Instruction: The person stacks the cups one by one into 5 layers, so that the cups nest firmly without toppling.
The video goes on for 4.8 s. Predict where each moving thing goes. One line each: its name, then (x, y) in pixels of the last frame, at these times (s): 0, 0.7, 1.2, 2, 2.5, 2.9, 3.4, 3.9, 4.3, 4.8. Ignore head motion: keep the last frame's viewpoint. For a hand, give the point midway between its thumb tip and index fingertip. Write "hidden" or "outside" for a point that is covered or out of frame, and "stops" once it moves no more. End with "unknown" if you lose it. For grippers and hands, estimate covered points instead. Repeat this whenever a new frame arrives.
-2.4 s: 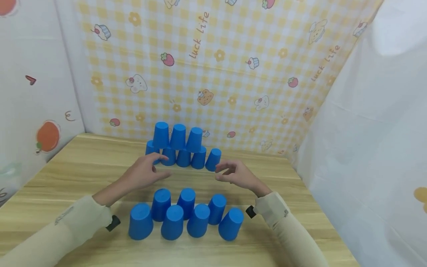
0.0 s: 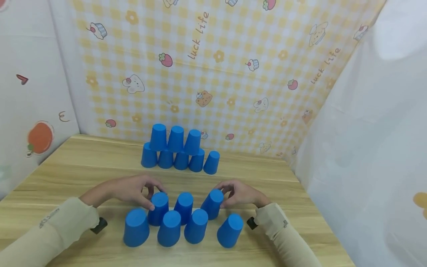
blue plastic cup: (213, 204) (211, 188) (211, 175) (211, 149) (210, 146) stops
blue plastic cup: (158, 208) (161, 202) (163, 198) (164, 197) (163, 197) (163, 197) (164, 196) (164, 195) (165, 192) (167, 181)
left hand: (157, 201) (160, 196) (162, 194) (163, 194) (161, 195) (161, 196) (160, 197) (160, 198) (162, 193) (163, 179)
right hand: (213, 201) (211, 183) (212, 169) (211, 143) (210, 141) (210, 141) (212, 141) (212, 153) (206, 165) (196, 183)

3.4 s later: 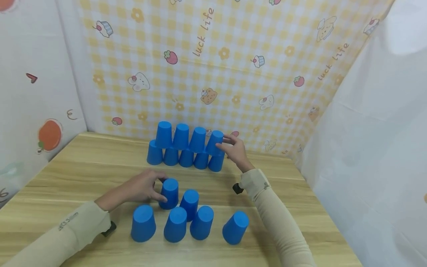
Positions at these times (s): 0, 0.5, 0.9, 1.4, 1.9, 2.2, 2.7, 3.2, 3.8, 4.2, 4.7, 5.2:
blue plastic cup: (169, 194) (169, 193) (171, 190) (173, 179) (176, 154) (177, 144) (178, 126) (179, 119) (178, 115) stops
left hand: (166, 194) (166, 195) (168, 190) (168, 176) (169, 154) (170, 141) (173, 122) (174, 116) (173, 113) (172, 113) (171, 113) (162, 120)
right hand: (217, 139) (217, 150) (211, 163) (201, 181) (196, 188) (194, 193) (193, 196) (192, 199) (190, 200) stops

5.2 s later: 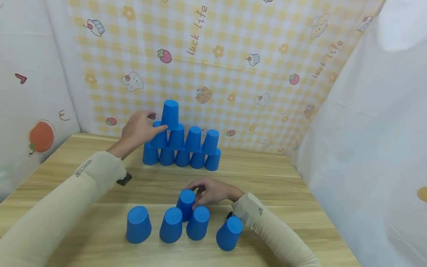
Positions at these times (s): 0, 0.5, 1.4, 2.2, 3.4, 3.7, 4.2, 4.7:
blue plastic cup: (185, 205) (185, 205) (187, 203) (190, 193) (205, 161) (210, 145) (210, 122) (207, 122)
blue plastic cup: (138, 224) (138, 224) (138, 224) (152, 211) (179, 157) (189, 135) (193, 118) (192, 117)
left hand: (157, 120) (159, 144) (143, 208) (151, 210) (174, 152) (183, 129) (189, 113) (188, 112)
right hand: (184, 202) (184, 201) (186, 200) (190, 189) (205, 157) (209, 139) (210, 116) (207, 117)

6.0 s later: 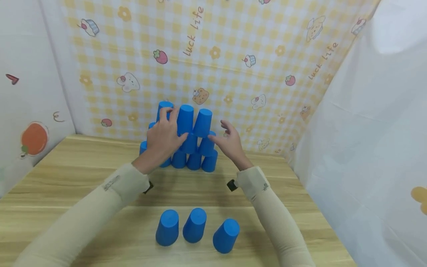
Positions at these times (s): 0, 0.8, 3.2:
blue plastic cup: (167, 228) (168, 232) (173, 93)
blue plastic cup: (195, 225) (193, 226) (200, 98)
blue plastic cup: (226, 236) (226, 236) (217, 226)
left hand: (180, 122) (168, 224) (155, 117)
right hand: (212, 128) (195, 215) (212, 216)

